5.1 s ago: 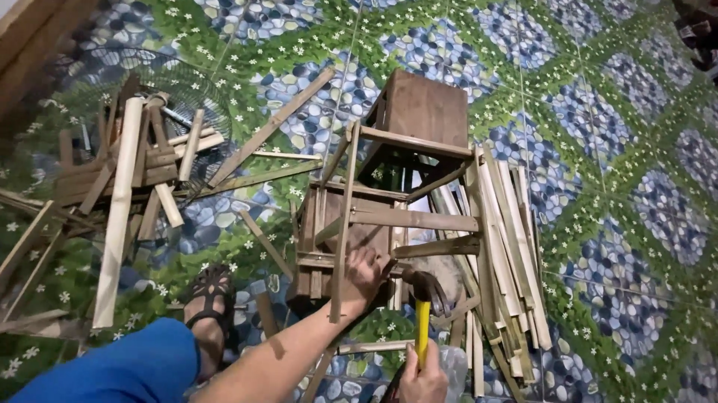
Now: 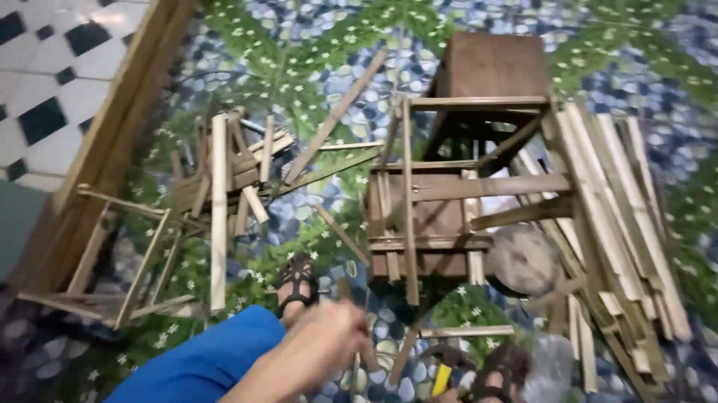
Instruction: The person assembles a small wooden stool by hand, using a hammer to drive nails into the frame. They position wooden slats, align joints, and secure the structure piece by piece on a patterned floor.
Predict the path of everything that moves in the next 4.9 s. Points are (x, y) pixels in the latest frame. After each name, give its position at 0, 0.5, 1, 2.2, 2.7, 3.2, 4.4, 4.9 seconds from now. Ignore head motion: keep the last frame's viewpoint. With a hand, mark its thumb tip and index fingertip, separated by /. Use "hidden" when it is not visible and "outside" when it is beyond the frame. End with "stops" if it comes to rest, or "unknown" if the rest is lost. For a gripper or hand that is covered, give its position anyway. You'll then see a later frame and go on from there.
yellow-handled claw hammer: (442, 383) (446, 352) (451, 308) (432, 278) (447, 321) (460, 354) (447, 354) (447, 354)
wooden slat stool frame: (477, 201) (475, 202) (464, 198) (459, 197) (461, 203) (454, 192) (465, 186) (462, 188)
left hand: (356, 335)/(355, 339) (374, 245)/(365, 223) (379, 244)/(378, 233) (367, 241)/(376, 224) (384, 248)/(375, 230) (392, 251)/(380, 232) (382, 244)/(375, 240) (380, 252)/(375, 246)

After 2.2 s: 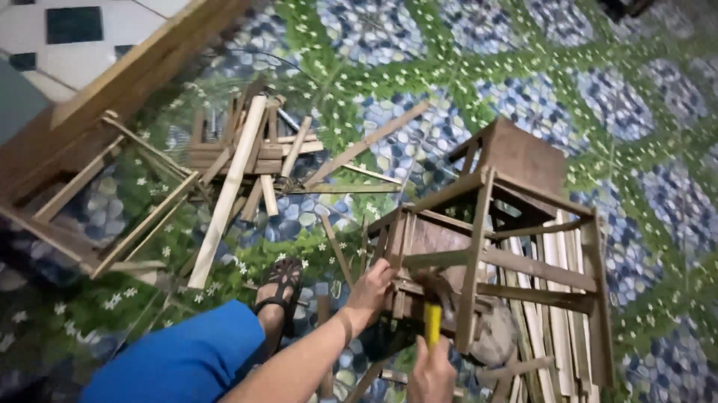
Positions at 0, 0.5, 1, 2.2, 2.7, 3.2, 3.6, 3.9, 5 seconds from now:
yellow-handled claw hammer: (432, 330) (424, 372) outside (403, 400) stops
wooden slat stool frame: (499, 269) (491, 273) (485, 260) (490, 256) (489, 258) (496, 331) outside outside (487, 319)
left hand: (387, 277)/(403, 264) (396, 287)/(393, 268) (401, 293)/(394, 271) (395, 284)/(384, 276) (392, 291)/(384, 283) (394, 329)/(403, 321) outside/(375, 384) outside (381, 317)/(394, 301)

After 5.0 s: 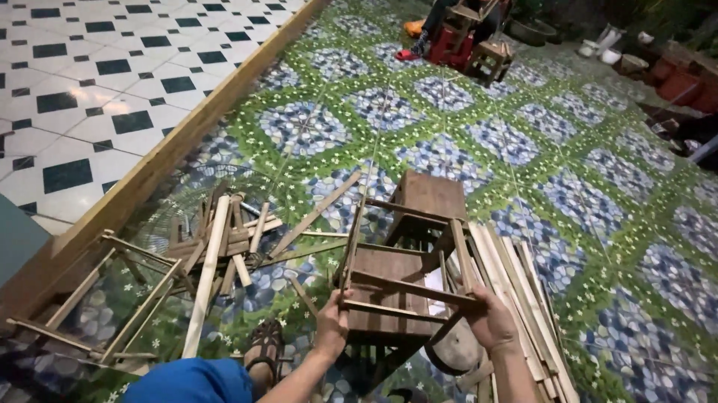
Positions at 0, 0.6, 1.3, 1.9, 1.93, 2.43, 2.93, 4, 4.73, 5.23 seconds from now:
wooden slat stool frame: (407, 274) (408, 276) (411, 275) (398, 327) (395, 333) (399, 381) (419, 355) (426, 323) (407, 362) (390, 341)
left hand: (345, 309)/(350, 292) (352, 257)/(365, 264) (358, 246)/(366, 253) (329, 308)/(345, 304) (328, 312)/(344, 308) (322, 347)/(337, 344) (338, 368)/(344, 333) (321, 348)/(335, 341) (336, 339)/(342, 356) (355, 361)/(368, 348)
right hand: (476, 285)/(459, 276) (476, 291)/(470, 293) (484, 284)/(479, 293) (481, 348)/(465, 345) (480, 355)/(463, 358) outside/(476, 397) outside/(480, 396) outside (482, 400)/(473, 369) unknown

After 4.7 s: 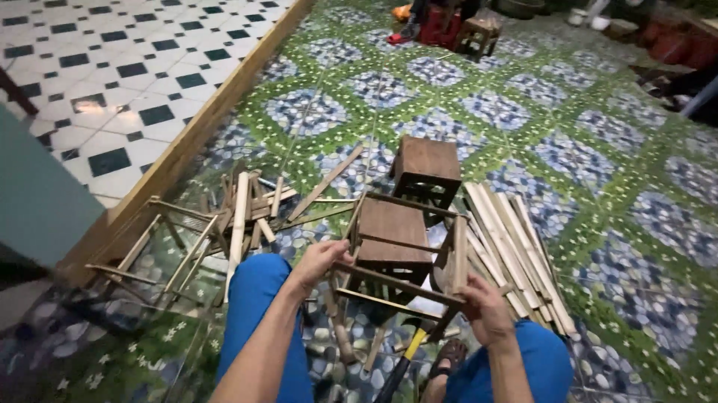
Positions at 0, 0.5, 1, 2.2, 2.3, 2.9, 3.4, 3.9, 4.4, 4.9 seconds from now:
wooden slat stool frame: (402, 263) (386, 244) (390, 270) (403, 254) (393, 264) (359, 303) (353, 294) (359, 290) (358, 297) (361, 290)
left hand: (344, 243)/(350, 259) (360, 260)/(370, 254) (315, 254)/(326, 253) (338, 262)/(338, 248) (333, 275)/(334, 257) (307, 296)/(316, 307) (319, 310)/(323, 315) (317, 301)/(317, 310) (286, 312)/(300, 318) (315, 305)/(318, 316)

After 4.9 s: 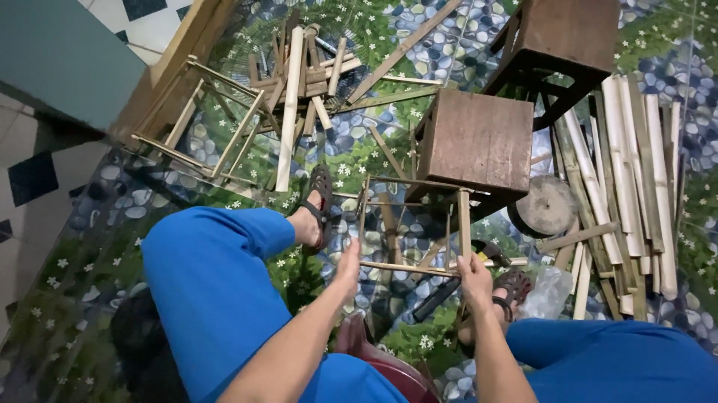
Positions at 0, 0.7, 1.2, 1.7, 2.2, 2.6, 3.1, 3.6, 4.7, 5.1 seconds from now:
wooden slat stool frame: (413, 227) (414, 229) (411, 225) (404, 250) (403, 245) (386, 242) (374, 269) (366, 256) (483, 177) (506, 179)
left hand: (354, 238)/(357, 244) (329, 237)/(346, 237) (354, 230)/(342, 227) (352, 231)/(355, 228) (323, 210)/(315, 218) (349, 233)/(347, 228) (341, 251)/(341, 258) (337, 248)/(337, 238) (442, 150)/(446, 148) (447, 157)/(441, 159)
right hand: (454, 256)/(464, 251) (462, 257)/(471, 252) (478, 260)/(479, 260) (436, 304)/(440, 306) (478, 250)/(482, 255) (446, 257)/(443, 277) (403, 260)/(404, 256) (405, 257)/(402, 246) (522, 167)/(519, 165) (536, 182)/(542, 163)

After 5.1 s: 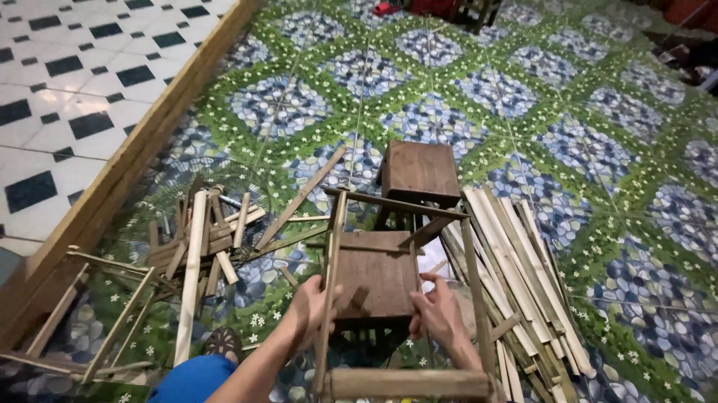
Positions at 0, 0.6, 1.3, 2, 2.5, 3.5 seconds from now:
wooden slat stool frame: (393, 297) outside outside outside outside outside
left hand: (340, 288)/(336, 290) outside outside outside outside (401, 385)/(405, 385)
right hand: (415, 295)/(418, 276) outside outside outside outside/(430, 368) (415, 371)/(416, 337)

